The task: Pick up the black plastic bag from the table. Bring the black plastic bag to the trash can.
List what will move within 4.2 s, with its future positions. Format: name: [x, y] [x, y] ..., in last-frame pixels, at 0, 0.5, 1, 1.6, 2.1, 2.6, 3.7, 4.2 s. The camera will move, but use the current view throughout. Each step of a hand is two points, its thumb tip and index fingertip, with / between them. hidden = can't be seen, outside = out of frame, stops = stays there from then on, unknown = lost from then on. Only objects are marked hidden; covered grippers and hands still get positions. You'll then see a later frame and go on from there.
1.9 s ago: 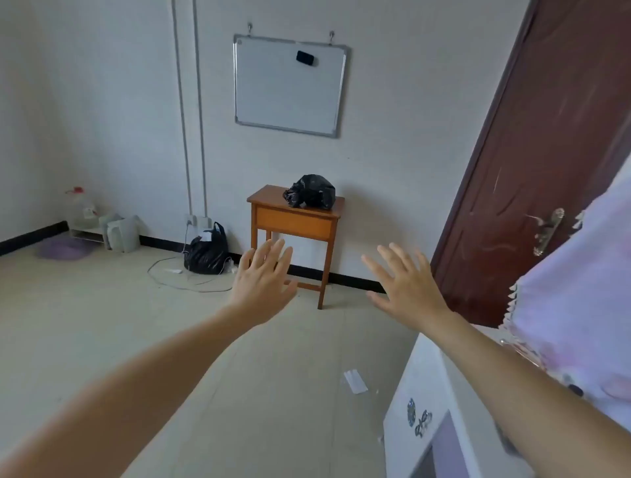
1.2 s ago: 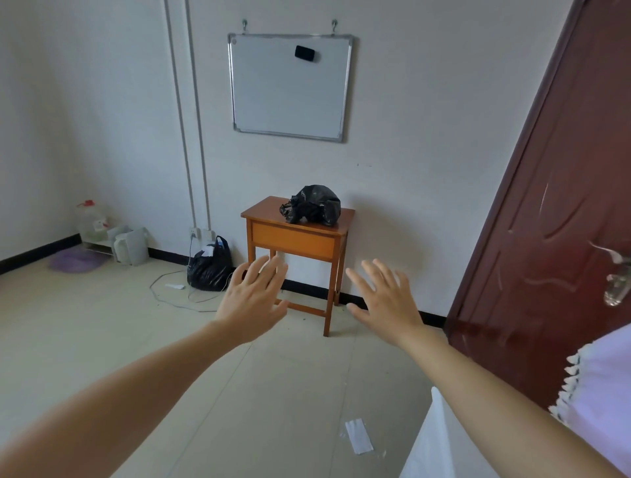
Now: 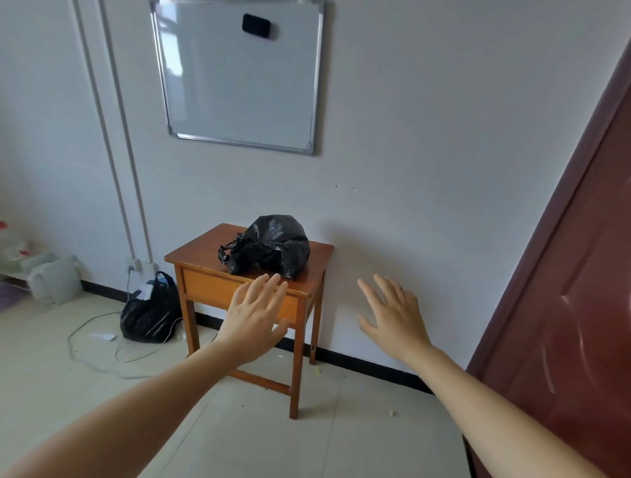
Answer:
black plastic bag: [268, 246] [268, 246] [268, 246] [268, 246] [271, 254] [274, 257] [218, 303] [133, 316]
left hand: [289, 316]/[277, 295] [276, 261]/[268, 243] [289, 240]/[278, 226] [282, 229]/[267, 227] [279, 248]/[263, 257] [285, 284]/[278, 275] [210, 301]/[200, 297] [113, 299]/[112, 303]
right hand: [358, 308]/[361, 272] [355, 277]/[355, 247] [356, 253]/[352, 236] [290, 225]/[287, 219] [287, 269]/[277, 258] [298, 254]/[285, 253] [226, 269]/[219, 271] [136, 276]/[134, 279]

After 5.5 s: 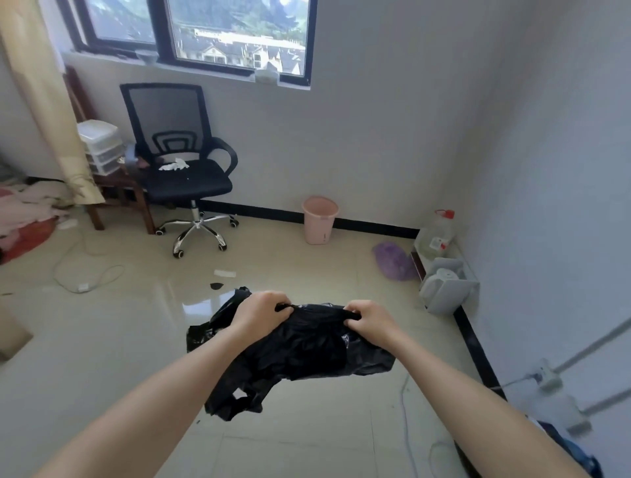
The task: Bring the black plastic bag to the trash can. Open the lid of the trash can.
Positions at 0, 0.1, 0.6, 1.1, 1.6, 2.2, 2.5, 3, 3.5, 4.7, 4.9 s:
black plastic bag: [298, 345] [295, 307] [273, 221] [298, 195] [311, 167] [319, 163] [330, 168] [322, 201] [318, 236] [321, 217] [321, 217]
left hand: [290, 306]/[289, 305] [284, 281]/[284, 281] [269, 213]/[269, 213] [297, 192]/[298, 194] [302, 174]/[305, 175] [314, 171]/[311, 175] [313, 183]/[310, 181] [300, 212]/[301, 212] [301, 248]/[300, 244] [312, 223]/[309, 214] [313, 225]/[309, 213]
right hand: [347, 322]/[342, 316] [339, 291]/[334, 287] [310, 223]/[306, 223] [329, 207]/[325, 208] [331, 183]/[328, 183] [337, 183]/[334, 182] [345, 187]/[342, 182] [336, 217]/[334, 218] [330, 250]/[331, 249] [324, 219]/[321, 217] [324, 220]/[321, 215]

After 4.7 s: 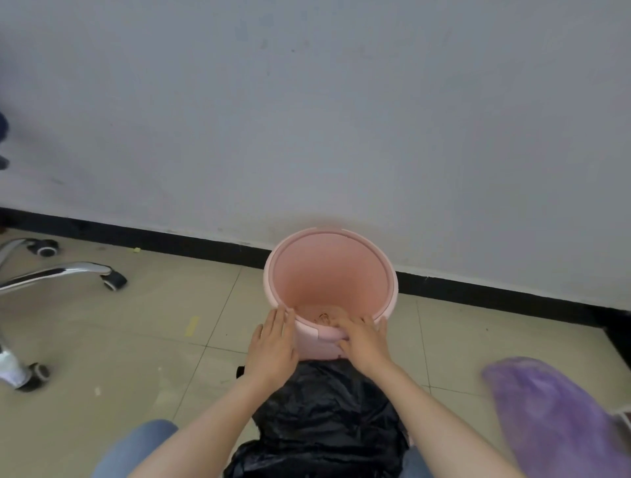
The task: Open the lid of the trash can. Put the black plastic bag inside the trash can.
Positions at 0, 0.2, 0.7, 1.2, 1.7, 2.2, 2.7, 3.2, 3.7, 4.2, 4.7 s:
black plastic bag: [323, 419] [323, 419] [323, 419] [323, 419] [323, 419] [323, 419] [323, 419] [323, 419] [323, 419] [323, 419] [326, 455]
pink ring lid: [330, 280] [332, 281] [332, 280] [333, 256] [339, 223] [342, 191] [344, 182] [337, 180] [348, 181] [339, 182] [339, 182]
left hand: [295, 347]/[288, 306] [300, 355]/[285, 306] [297, 368]/[285, 306] [285, 358]/[283, 302] [279, 363]/[283, 306] [278, 353]/[284, 300] [282, 349]/[286, 297] [281, 356]/[285, 328] [270, 362]/[273, 329] [297, 411]/[278, 411] outside/[324, 461]
right hand: [342, 333]/[332, 319] [342, 340]/[333, 314] [338, 337]/[337, 318] [339, 282]/[327, 260] [347, 235]/[341, 213] [361, 206]/[345, 166] [378, 208]/[378, 171] [379, 189]/[381, 153] [379, 225]/[378, 192] [379, 375]/[371, 366] outside/[346, 458]

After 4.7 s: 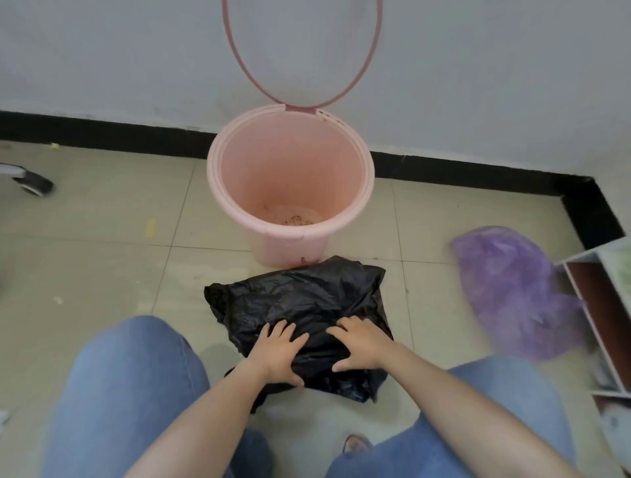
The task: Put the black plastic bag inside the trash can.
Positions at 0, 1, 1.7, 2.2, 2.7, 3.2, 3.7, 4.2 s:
black plastic bag: [308, 320] [528, 187] [482, 66] [391, 123] [345, 181] [317, 175] [295, 178] [249, 153]
left hand: [302, 380]/[306, 329] [473, 217]/[482, 188] [478, 122]/[467, 67] [382, 190]/[352, 165] [300, 182]/[267, 155] [311, 182]/[276, 143] [280, 177]/[257, 160] [223, 189]/[201, 153]
right hand: [333, 365]/[327, 324] [550, 197]/[537, 185] [467, 95]/[453, 66] [408, 119]/[448, 100] [319, 203]/[314, 184] [324, 146]/[315, 138] [346, 202]/[339, 171] [308, 112]/[295, 100]

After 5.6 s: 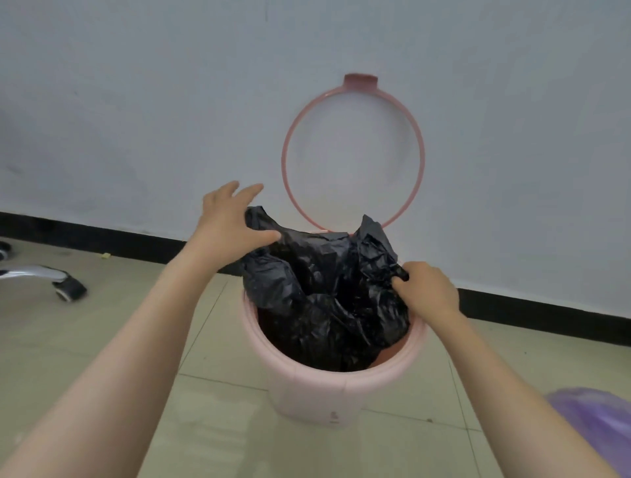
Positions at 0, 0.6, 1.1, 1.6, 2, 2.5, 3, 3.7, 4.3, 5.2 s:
black plastic bag: [325, 294] [328, 278] [324, 282] [328, 293] [332, 284] [338, 320] [342, 307] [337, 314] [331, 314] [325, 353]
pink trash can: [327, 373] [327, 373] [327, 373] [327, 373] [327, 373] [327, 373] [327, 373] [327, 373] [327, 373] [319, 266]
left hand: [279, 231]/[265, 182] [233, 245]/[254, 249] [207, 240]/[226, 245] [284, 271]/[291, 277] [275, 266]/[277, 279] [282, 395]/[282, 377] [358, 366]/[320, 342] [336, 416]/[307, 392] [312, 311]/[301, 274] [235, 283]/[271, 300]
right hand: [398, 278]/[406, 290] [463, 267]/[463, 264] [406, 302]/[395, 275] [423, 276]/[412, 281] [429, 281]/[419, 286] [470, 414]/[462, 397] [414, 326]/[431, 299] [414, 291]/[427, 273] [410, 289]/[436, 277] [405, 336]/[404, 295]

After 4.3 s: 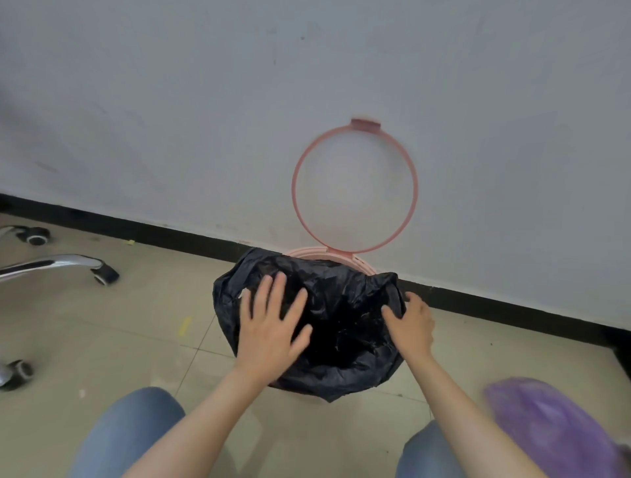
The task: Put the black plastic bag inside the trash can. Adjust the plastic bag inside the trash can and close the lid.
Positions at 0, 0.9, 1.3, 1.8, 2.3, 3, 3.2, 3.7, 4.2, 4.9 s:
black plastic bag: [320, 323] [315, 351] [316, 375] [319, 419] [320, 427] [323, 420] [324, 418] [322, 418] [324, 406] [326, 411]
pink trash can: [333, 259] [308, 277] [303, 295] [306, 322] [307, 326] [303, 323] [299, 322] [307, 320] [322, 311] [322, 411]
pink ring lid: [355, 188] [355, 188] [331, 212] [338, 233] stops
left hand: [305, 325]/[298, 294] [247, 296]/[274, 307] [259, 300]/[252, 287] [271, 332]/[262, 346] [267, 343]/[260, 328] [265, 345]/[264, 337] [260, 348]/[260, 337] [263, 351]/[258, 342] [266, 305]/[268, 316] [284, 335]/[269, 303]
right hand: [386, 304]/[409, 293] [377, 341]/[381, 306] [382, 308]/[389, 296] [376, 325]/[368, 324] [383, 326]/[374, 326] [381, 312]/[379, 316] [376, 310]/[374, 313] [377, 318]/[376, 323] [381, 314]/[380, 320] [373, 338]/[379, 312]

